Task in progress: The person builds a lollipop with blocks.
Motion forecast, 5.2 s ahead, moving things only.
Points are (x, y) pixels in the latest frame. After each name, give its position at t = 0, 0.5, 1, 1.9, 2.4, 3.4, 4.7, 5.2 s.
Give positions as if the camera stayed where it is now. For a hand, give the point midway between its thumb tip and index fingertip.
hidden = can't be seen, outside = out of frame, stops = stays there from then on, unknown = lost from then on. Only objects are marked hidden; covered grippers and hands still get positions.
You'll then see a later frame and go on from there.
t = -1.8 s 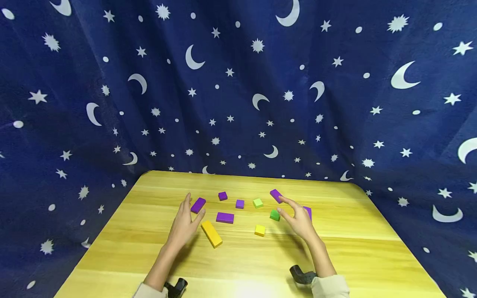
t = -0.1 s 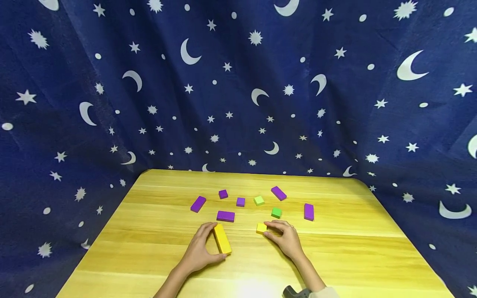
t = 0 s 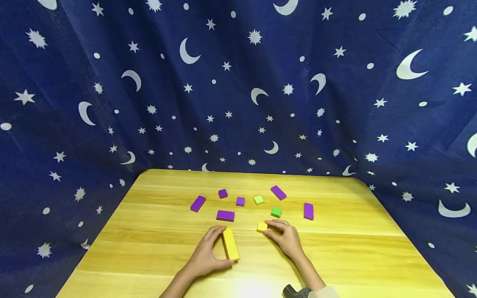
long yellow block: (230, 244) (251, 263) stops
small yellow cube: (262, 227) (263, 226) (262, 226) (250, 240) stops
left hand: (235, 247) (255, 265) (254, 265) (253, 267) (253, 267) (254, 263) (247, 251) (240, 245)
right hand: (270, 230) (271, 229) (271, 230) (258, 242) (258, 243) (258, 240) (261, 238) (258, 248)

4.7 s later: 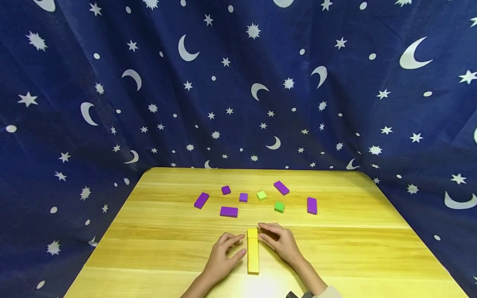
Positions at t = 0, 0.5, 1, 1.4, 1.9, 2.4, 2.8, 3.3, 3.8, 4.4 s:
purple rectangular block: (229, 212) (229, 212) (229, 212) (229, 212) (229, 212) (229, 212) (229, 213) (240, 216) (251, 224) (252, 225)
left hand: (250, 246) (243, 240) (243, 240) (243, 241) (237, 233) (222, 207) (227, 212) (239, 217) (250, 226) (250, 227)
right hand: (264, 233) (261, 244) (262, 244) (260, 247) stops

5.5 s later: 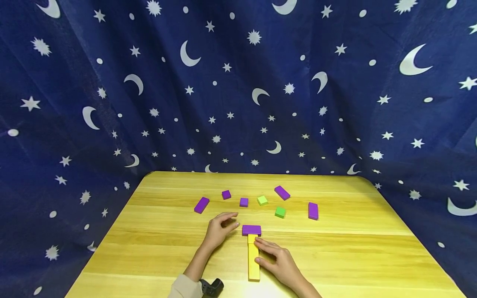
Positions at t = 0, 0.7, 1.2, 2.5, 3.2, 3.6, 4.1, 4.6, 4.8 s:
small dark purple cube: (226, 195) (226, 195) (227, 195) (244, 218) (247, 220) stops
left hand: (242, 222) (206, 191) (230, 188) (248, 220) (249, 220) (250, 221) (246, 207) (248, 202) (248, 203)

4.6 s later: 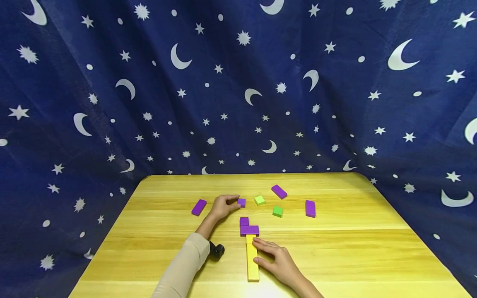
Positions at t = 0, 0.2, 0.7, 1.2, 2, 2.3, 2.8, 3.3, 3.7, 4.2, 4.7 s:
small light purple cube: (241, 203) (242, 203) (251, 212) (254, 218) stops
purple rectangular block: (199, 207) (199, 207) (199, 207) (199, 207) (199, 207) (199, 207) (199, 207) (199, 207) (199, 207) (201, 207) (230, 216)
left hand: (244, 202) (245, 203) (255, 213) (258, 221) (259, 220) (260, 221) (260, 221) (221, 197) (202, 206) (206, 208) (235, 218)

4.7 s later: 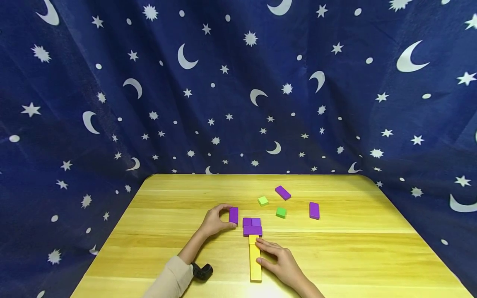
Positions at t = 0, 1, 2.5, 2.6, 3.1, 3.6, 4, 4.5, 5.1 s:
right hand: (261, 255) (261, 255) (261, 254) (261, 254) (261, 255) (262, 253) (264, 239) (270, 198) (268, 202)

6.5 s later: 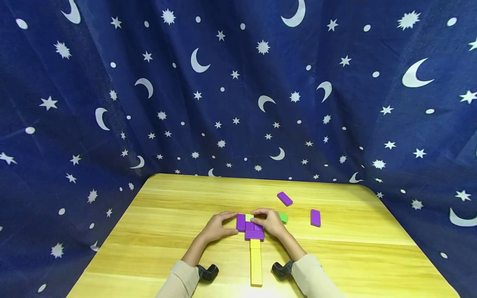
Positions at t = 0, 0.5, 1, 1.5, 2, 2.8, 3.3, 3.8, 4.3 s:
small green cube: (284, 218) (284, 218) (283, 218) (283, 218) (282, 217) (259, 216) stops
right hand: (256, 219) (256, 219) (271, 215) (290, 217) (288, 219) (264, 219) (265, 218) (265, 219) (273, 207)

